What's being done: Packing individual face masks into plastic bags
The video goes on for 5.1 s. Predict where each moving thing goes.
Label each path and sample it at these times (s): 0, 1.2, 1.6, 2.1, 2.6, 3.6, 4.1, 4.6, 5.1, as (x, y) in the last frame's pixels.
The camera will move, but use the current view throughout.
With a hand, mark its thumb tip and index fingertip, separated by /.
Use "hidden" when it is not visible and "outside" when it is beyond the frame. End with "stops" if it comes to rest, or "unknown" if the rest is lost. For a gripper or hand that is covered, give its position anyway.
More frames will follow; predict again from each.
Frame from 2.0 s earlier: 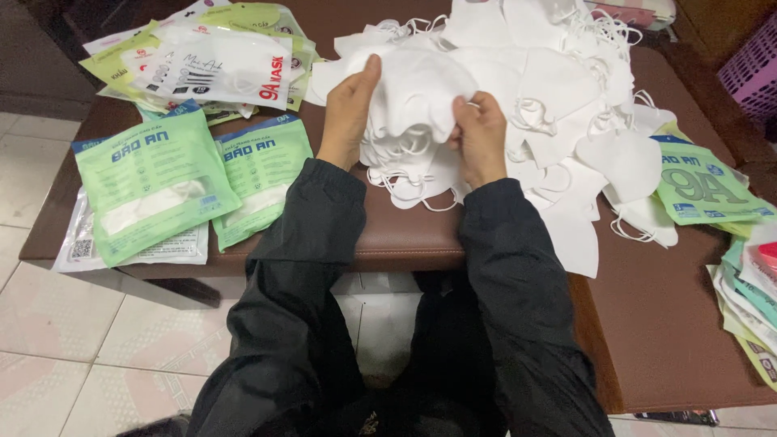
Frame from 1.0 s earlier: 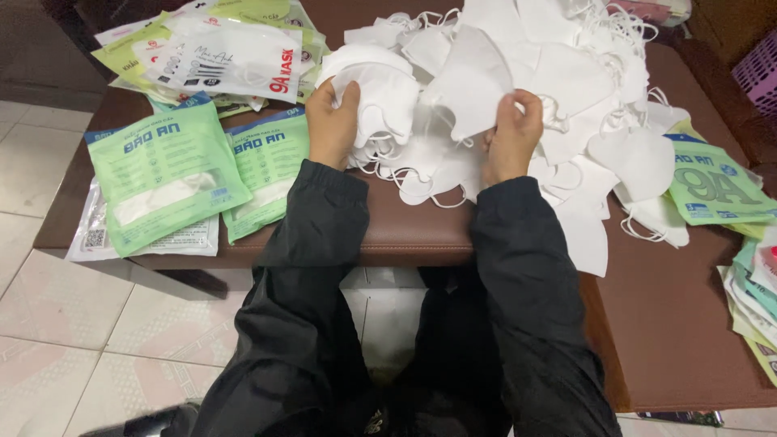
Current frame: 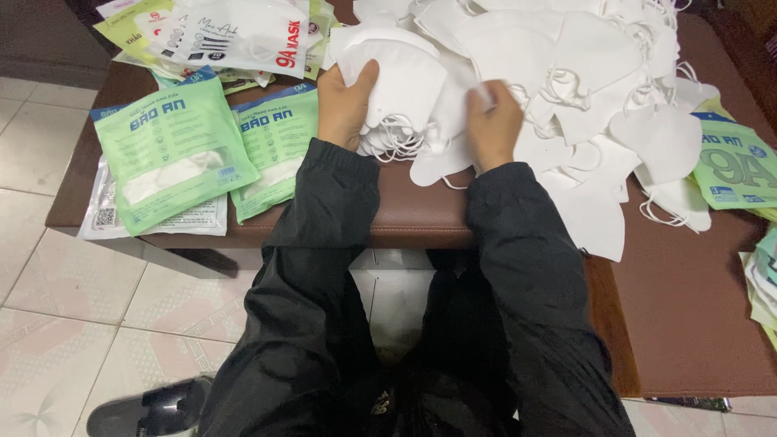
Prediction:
stack of white face masks: (391, 95) (396, 97) (402, 99) (414, 109) (421, 126) (390, 93) (386, 85) (422, 123) (425, 111)
white folded face mask: (398, 80) (400, 79) (403, 82) (420, 90) hidden hidden hidden hidden hidden
white folded face mask: (447, 148) (452, 144) (503, 95) (537, 80) (430, 100) (385, 67) (381, 66) hidden hidden
white folded face mask: hidden hidden hidden hidden hidden (460, 96) (476, 80) (448, 85) (430, 87)
left hand: (375, 62)/(375, 57) (380, 66)/(378, 59) (380, 73)/(362, 31) (395, 86)/(412, 84) (420, 76)/(415, 77) (364, 54)/(362, 49) (360, 53)/(350, 38) (402, 72)/(406, 89) (411, 84)/(398, 84)
right hand: (473, 90)/(475, 94) (477, 132)/(504, 112) (550, 80)/(551, 81) (543, 76)/(538, 61) (471, 85)/(475, 89) (443, 128)/(445, 104) (490, 86)/(492, 85) (482, 89)/(500, 75) (507, 91)/(544, 74)

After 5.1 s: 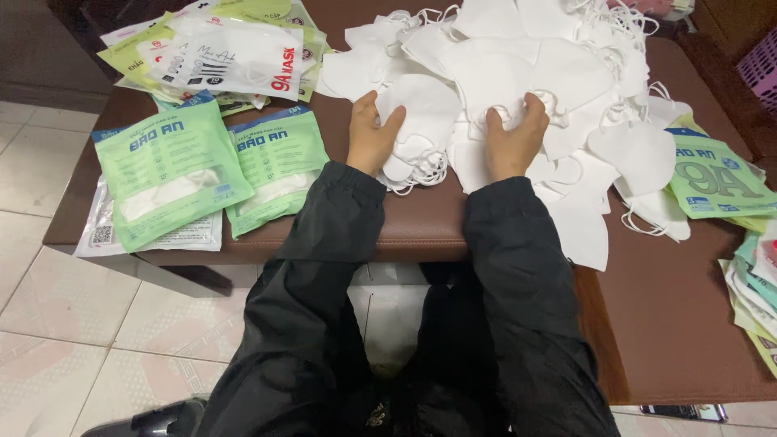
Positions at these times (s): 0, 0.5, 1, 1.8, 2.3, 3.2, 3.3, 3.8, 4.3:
white folded face mask: (492, 75) (491, 82) (506, 77) (414, 110) (414, 110) hidden hidden hidden hidden
white folded face mask: (571, 80) (571, 80) (571, 80) (553, 103) (547, 79) (411, 106) (411, 106) (411, 106) hidden
white folded face mask: hidden hidden hidden hidden hidden (484, 112) (484, 112) (485, 121) (445, 111)
left hand: (401, 107)/(390, 107) (396, 104)/(380, 86) (389, 114)/(406, 101) (389, 113)/(375, 59) (395, 101)/(400, 90) (382, 107)/(371, 67) (387, 108)/(393, 89) (391, 111)/(397, 97) (406, 90)/(403, 96)
right hand: (493, 112)/(527, 96) (511, 97)/(519, 102) (531, 98)/(528, 97) (536, 122)/(591, 111) (553, 97)/(558, 98) (470, 142)/(474, 142) (455, 150)/(469, 151) (497, 128)/(520, 113) (487, 108)/(484, 108)

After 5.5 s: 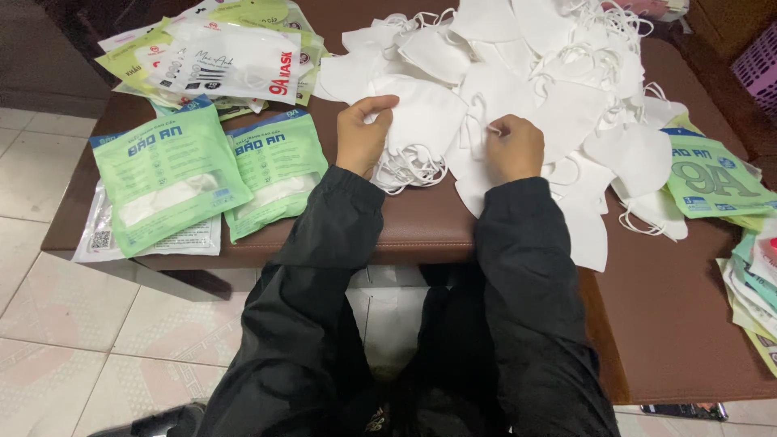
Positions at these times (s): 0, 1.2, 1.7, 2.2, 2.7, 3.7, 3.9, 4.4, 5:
white folded face mask: (504, 91) (532, 86) (432, 125) (428, 122) (429, 121) hidden hidden hidden hidden
white folded face mask: hidden hidden (503, 98) (503, 98) (492, 121) (431, 124) (432, 125) hidden hidden
white folded face mask: hidden hidden hidden hidden hidden (493, 115) (492, 118) (467, 109) (431, 123)
left hand: (388, 113)/(396, 98) (387, 114)/(395, 99) (402, 110)/(401, 110) (396, 109)/(398, 110) (398, 109)/(400, 110) (411, 110)/(408, 108) (413, 111)/(408, 107) (403, 104)/(407, 106) (408, 109)/(406, 107)
right hand: (493, 131)/(492, 129) (584, 97)/(582, 94) (485, 105)/(485, 99) (504, 133)/(511, 125) (497, 131)/(517, 120) (506, 127)/(540, 107) (510, 135)/(527, 124) (508, 100)/(513, 97) (550, 134)/(614, 126)

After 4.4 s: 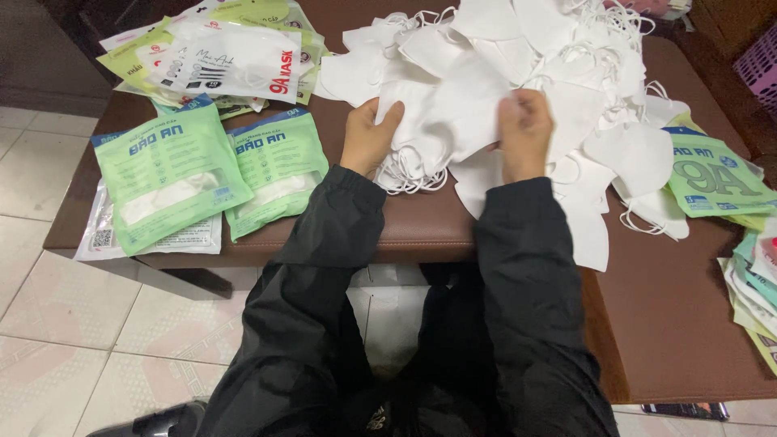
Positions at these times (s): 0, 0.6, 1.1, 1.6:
white folded face mask: (467, 107) (431, 120) (431, 119) hidden
white folded face mask: (575, 115) (571, 117) (538, 85) (431, 129)
left hand: (404, 101)/(407, 104) (408, 107)/(406, 105) (408, 107)/(407, 104) (411, 117)/(411, 108)
right hand: (509, 98)/(513, 95) (551, 132)/(614, 124) (560, 94)/(565, 93) (464, 123)/(466, 115)

